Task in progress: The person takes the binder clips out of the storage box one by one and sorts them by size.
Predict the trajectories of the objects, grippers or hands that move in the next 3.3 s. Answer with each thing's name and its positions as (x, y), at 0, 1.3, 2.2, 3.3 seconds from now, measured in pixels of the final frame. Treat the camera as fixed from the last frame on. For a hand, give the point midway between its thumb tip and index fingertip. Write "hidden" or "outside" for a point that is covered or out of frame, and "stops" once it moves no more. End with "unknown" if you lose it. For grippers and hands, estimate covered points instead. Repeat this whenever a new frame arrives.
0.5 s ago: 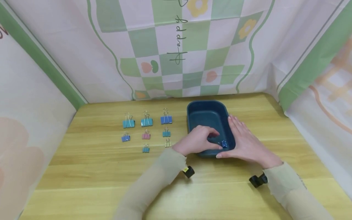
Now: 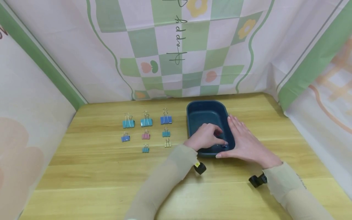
small blue binder clip: (224, 145) (223, 143) (204, 121) (126, 152)
left hand: (232, 138) (231, 139) (209, 123) (133, 149)

